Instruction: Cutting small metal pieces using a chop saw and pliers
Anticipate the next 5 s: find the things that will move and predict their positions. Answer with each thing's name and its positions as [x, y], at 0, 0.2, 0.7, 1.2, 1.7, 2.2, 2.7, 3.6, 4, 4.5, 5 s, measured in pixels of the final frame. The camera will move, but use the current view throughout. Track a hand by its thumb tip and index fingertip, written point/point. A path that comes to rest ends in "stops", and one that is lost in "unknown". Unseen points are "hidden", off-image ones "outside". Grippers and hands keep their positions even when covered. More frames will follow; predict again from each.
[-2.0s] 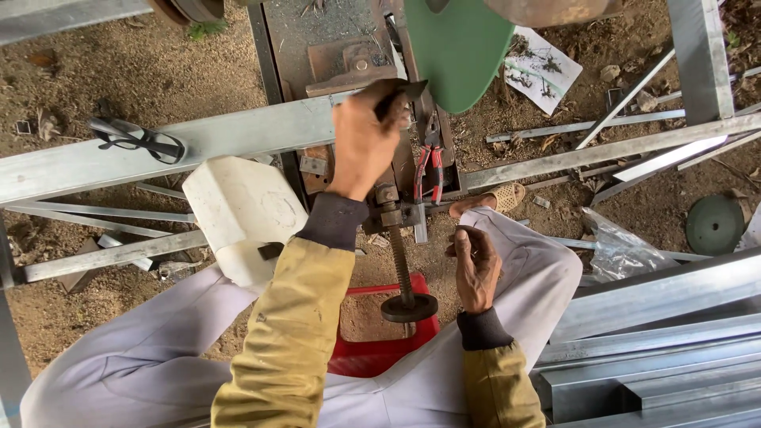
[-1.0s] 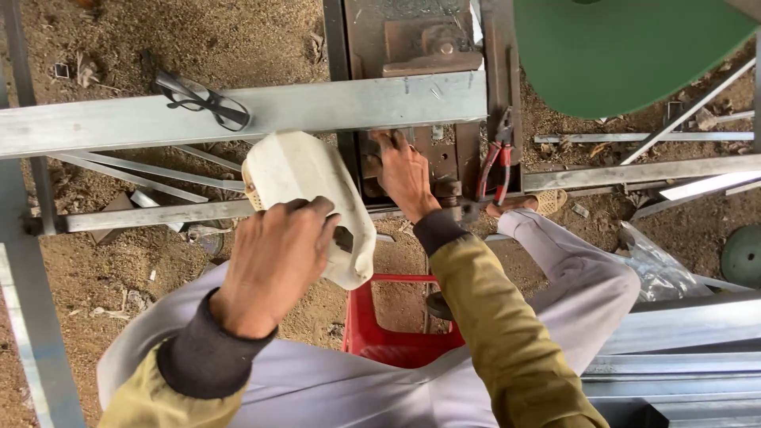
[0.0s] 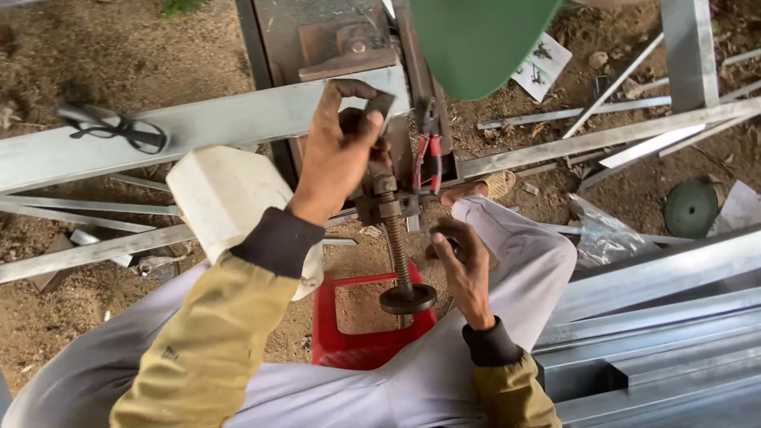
small flat metal piece: [379, 106] [394, 94] [398, 72] [425, 52] [420, 25] [402, 51] [412, 81] [396, 85] [399, 60] [426, 55] [425, 53]
left hand: [376, 117]/[373, 98] [404, 109]/[399, 92] [393, 69]/[399, 84] [418, 53]/[423, 56] [414, 29]/[429, 30] [397, 56]/[393, 42] [404, 81]/[403, 77] [404, 97]/[400, 97] [395, 73]/[394, 58] [411, 83]/[426, 47] [424, 84]/[431, 56]
right hand: [436, 236]/[436, 222] [454, 245]/[449, 239] [450, 242]/[445, 236] [445, 241]/[443, 235] [445, 241]/[441, 235] [445, 243]/[442, 235] [443, 245]/[440, 239] [439, 246]/[436, 242] [434, 248]/[431, 245] [428, 249]/[426, 246] [427, 250]/[424, 246]

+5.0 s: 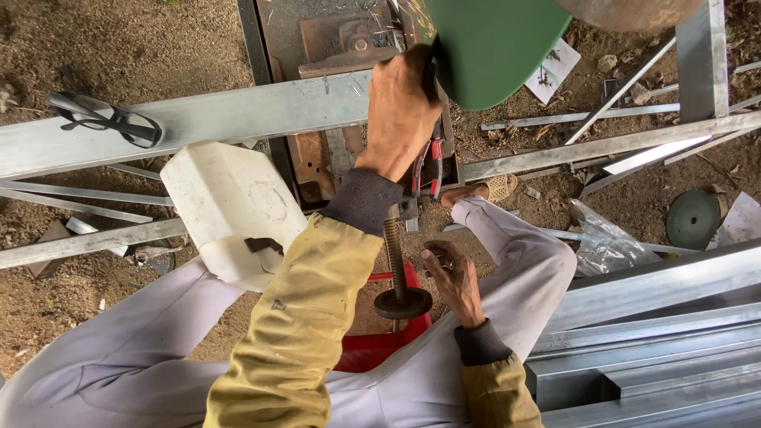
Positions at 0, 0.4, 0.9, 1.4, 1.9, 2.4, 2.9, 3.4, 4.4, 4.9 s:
small flat metal piece: [433, 51] [407, 72] [444, 117] [338, 185] hidden hidden hidden hidden hidden hidden
small flat metal piece: hidden hidden [335, 143] [335, 143] [335, 143] [342, 142] [340, 185] [365, 128] [433, 45] [429, 68]
left hand: [430, 83]/[439, 55] [402, 80]/[408, 64] [435, 130]/[440, 116] [328, 190]/[326, 184] [234, 242]/[221, 243] [284, 248]/[284, 244] [345, 188]/[345, 169] [369, 145]/[374, 134] [424, 102]/[424, 47] [375, 86]/[429, 60]
right hand: [424, 254]/[422, 248] [428, 256]/[426, 249] [426, 252]/[429, 246] [429, 250]/[431, 244] [340, 159]/[355, 152] [352, 154]/[360, 151] [358, 212]/[355, 210] [412, 260]/[421, 249] [418, 254]/[421, 246] [424, 252]/[425, 247]

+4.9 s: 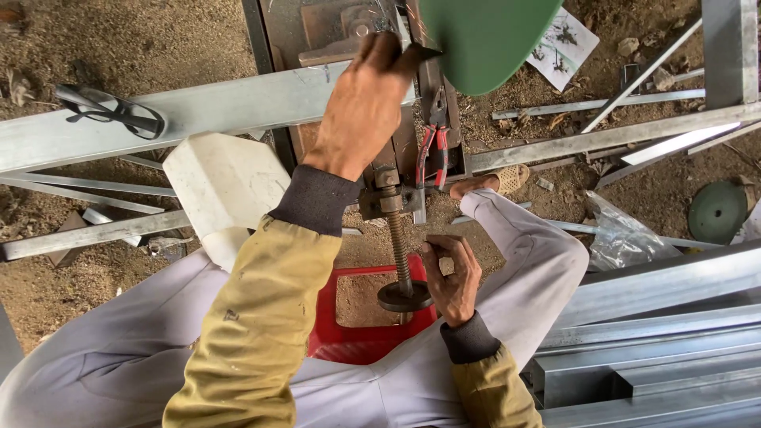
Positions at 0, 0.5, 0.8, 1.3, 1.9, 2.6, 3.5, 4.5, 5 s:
small flat metal piece: [424, 53] [406, 62] [426, 109] [305, 173] [311, 142] [319, 136] stops
small flat metal piece: hidden hidden hidden [346, 156] [346, 156] [370, 147] [432, 50] [415, 48] [404, 96]
left hand: [372, 74]/[427, 46] [389, 79]/[396, 79] [411, 109]/[413, 114] [302, 175]/[298, 180] [306, 138]/[308, 136] [376, 151]/[369, 145] [425, 55]/[435, 47] [407, 69]/[404, 62] [403, 102]/[394, 101]
right hand: [426, 245]/[427, 241] [427, 246]/[428, 241] [426, 243]/[429, 235] [422, 238]/[423, 229] [360, 157]/[372, 142] [384, 145]/[384, 139] [453, 217]/[450, 219] [464, 215]/[458, 218] [462, 218]/[455, 220]

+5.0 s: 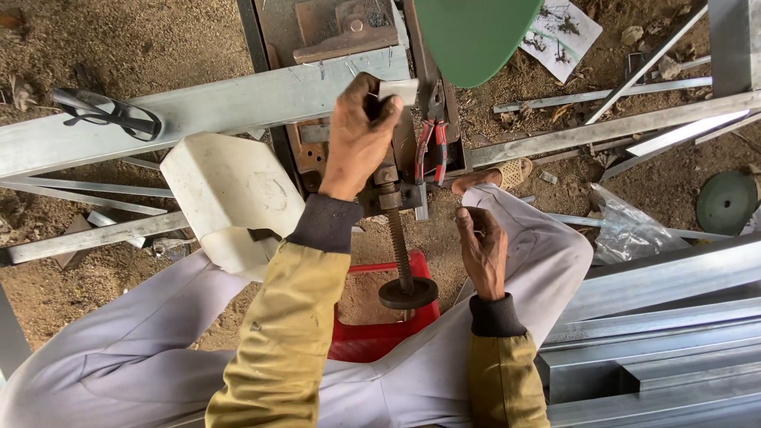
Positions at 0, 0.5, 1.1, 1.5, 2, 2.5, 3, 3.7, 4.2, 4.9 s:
small flat metal piece: [398, 92] [404, 60] [429, 22] [426, 39] [409, 62] [425, 34] [393, 114] hidden hidden hidden
small flat metal piece: [349, 174] [349, 174] [349, 174] [349, 174] [349, 174] [349, 174] [350, 174] [352, 174] [340, 181] [355, 159]
left hand: [399, 98]/[390, 97] [393, 72]/[396, 65] [424, 42]/[432, 33] [422, 66]/[435, 46] [402, 82]/[403, 61] [416, 61]/[432, 24] [385, 120]/[392, 109] [249, 253]/[247, 251] [287, 243]/[288, 210] [361, 170]/[370, 144]
right hand: [462, 215]/[456, 217] [457, 216]/[452, 222] [451, 216]/[448, 221] [450, 215]/[447, 221] [456, 216]/[451, 220] [454, 216]/[452, 225] [453, 213]/[455, 215] [346, 178]/[366, 168] [333, 181]/[349, 186] [462, 228]/[453, 223]

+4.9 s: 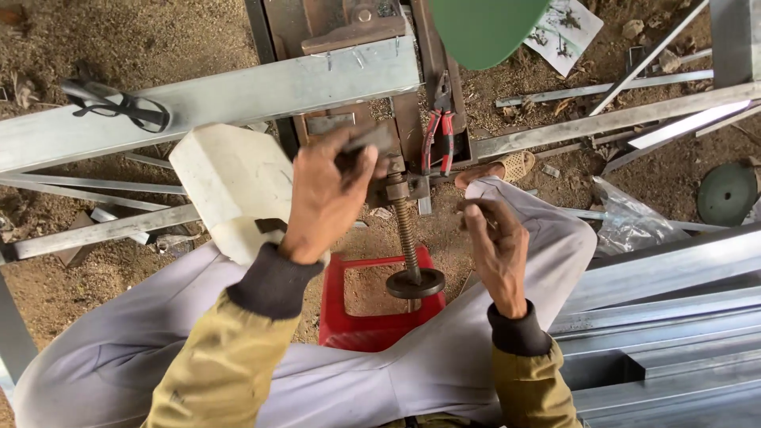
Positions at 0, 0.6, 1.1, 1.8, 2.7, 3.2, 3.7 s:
small flat metal piece: [370, 139] [469, 18] [463, 1] [451, 42] [417, 29] [437, 30] [440, 13]
left hand: [375, 151]/[384, 125] [445, 36]/[460, 21] [448, 19]/outside [440, 53]/[442, 56] [406, 47]/[402, 37] [430, 37]/[426, 37] [430, 30]/[439, 18]
right hand: [473, 210]/[464, 207] [477, 223]/[469, 228] [475, 223]/[467, 227] [470, 223]/[463, 230] [463, 226]/[458, 229] stops

